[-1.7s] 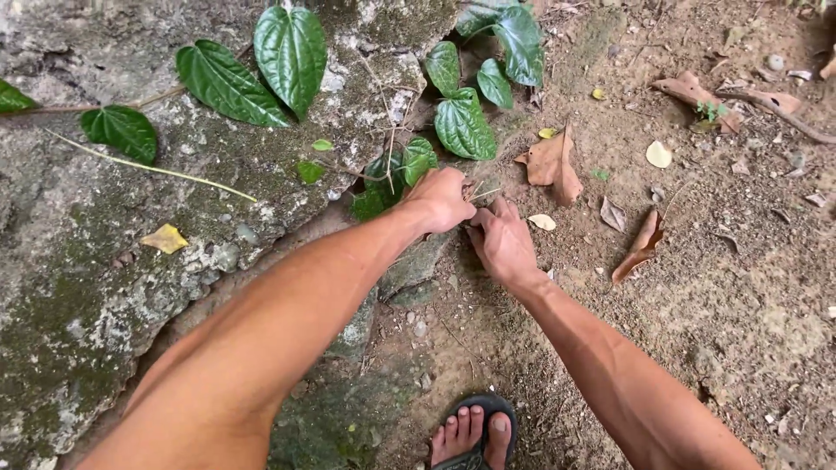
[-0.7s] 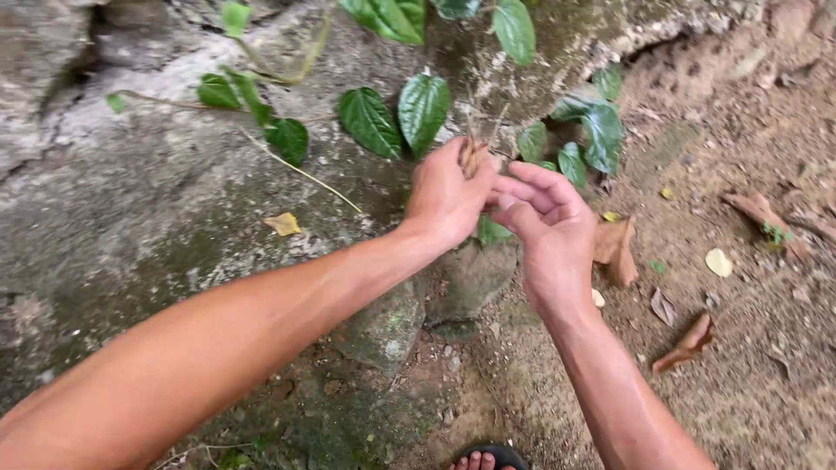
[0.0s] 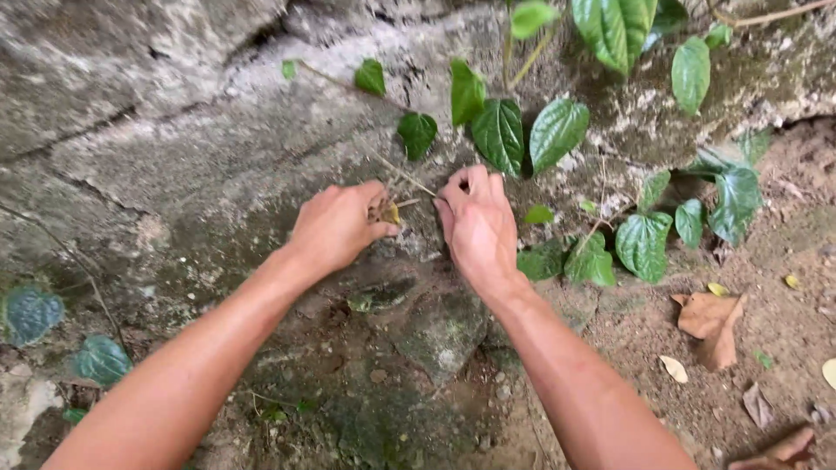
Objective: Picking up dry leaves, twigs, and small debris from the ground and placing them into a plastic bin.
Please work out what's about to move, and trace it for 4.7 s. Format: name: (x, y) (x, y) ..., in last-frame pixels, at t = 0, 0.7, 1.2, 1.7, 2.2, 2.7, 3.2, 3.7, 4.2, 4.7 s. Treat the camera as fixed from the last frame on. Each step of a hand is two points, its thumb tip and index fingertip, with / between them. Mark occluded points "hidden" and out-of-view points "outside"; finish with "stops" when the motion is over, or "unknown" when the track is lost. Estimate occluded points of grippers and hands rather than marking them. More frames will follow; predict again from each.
bunch of dry twigs and leaves: (379, 209) (570, 281) (760, 333) (765, 365) (699, 384) (652, 345) (687, 335) (736, 390) (742, 414) (725, 459)
long thin pale stem: (408, 178) (599, 278) (600, 369) (672, 392) (628, 399) hidden hidden hidden hidden hidden
broad lobed brown leaf: (711, 324) (711, 324) (711, 324) (711, 324) (711, 324) (711, 324) (711, 324) (684, 326) (640, 404) (634, 446)
long curled reddish-brown leaf: (781, 450) (781, 450) (781, 450) (781, 450) (781, 450) (781, 450) (781, 450) (781, 450) (781, 450) (794, 431)
narrow cream oval leaf: (674, 369) (674, 369) (682, 369) (690, 368) (698, 367) hidden hidden hidden hidden hidden
left hand: (392, 230)/(375, 215) (580, 289)/(566, 275) (763, 354)/(754, 331) (771, 381)/(764, 358) (747, 391)/(722, 383) (671, 360)/(658, 355) (717, 353)/(692, 331) (734, 404)/(724, 396) (761, 416)/(752, 398) (739, 458)/(720, 447)
right hand: (441, 205)/(445, 193) (579, 307)/(575, 308) (698, 372)/(691, 361) (726, 438)/(741, 438) (740, 401)/(739, 389) (731, 388)/(718, 379) (757, 377)/(759, 349) (761, 387)/(761, 381) (741, 417)/(738, 420) outside

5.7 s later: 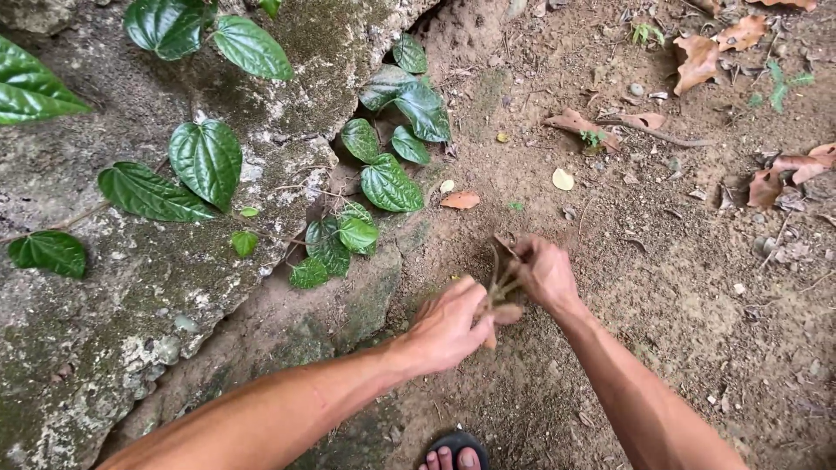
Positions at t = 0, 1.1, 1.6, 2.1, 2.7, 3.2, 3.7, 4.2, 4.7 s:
bunch of dry twigs and leaves: (492, 311) (448, 369) (433, 329) (431, 321) (432, 308) (467, 301) (508, 306) (518, 304) (577, 255)
broad lobed brown leaf: (499, 320) (436, 391) (429, 346) (432, 336) (436, 315) (479, 308) (529, 326) (536, 323) (611, 283)
left hand: (485, 318)/(477, 317) (458, 373)/(448, 370) (444, 326)/(437, 321) (436, 322)/(424, 297) (437, 298)/(430, 297) (474, 260)/(470, 266) (532, 287)/(517, 270) (538, 282)/(525, 273) (608, 226)/(582, 215)
right hand: (515, 260)/(516, 256) (497, 284)/(487, 285) (477, 283)/(472, 290) (476, 249)/(486, 247) (465, 240)/(464, 240) (481, 281)/(487, 278) (574, 302)/(565, 284) (568, 302)/(568, 305) (606, 250)/(592, 242)

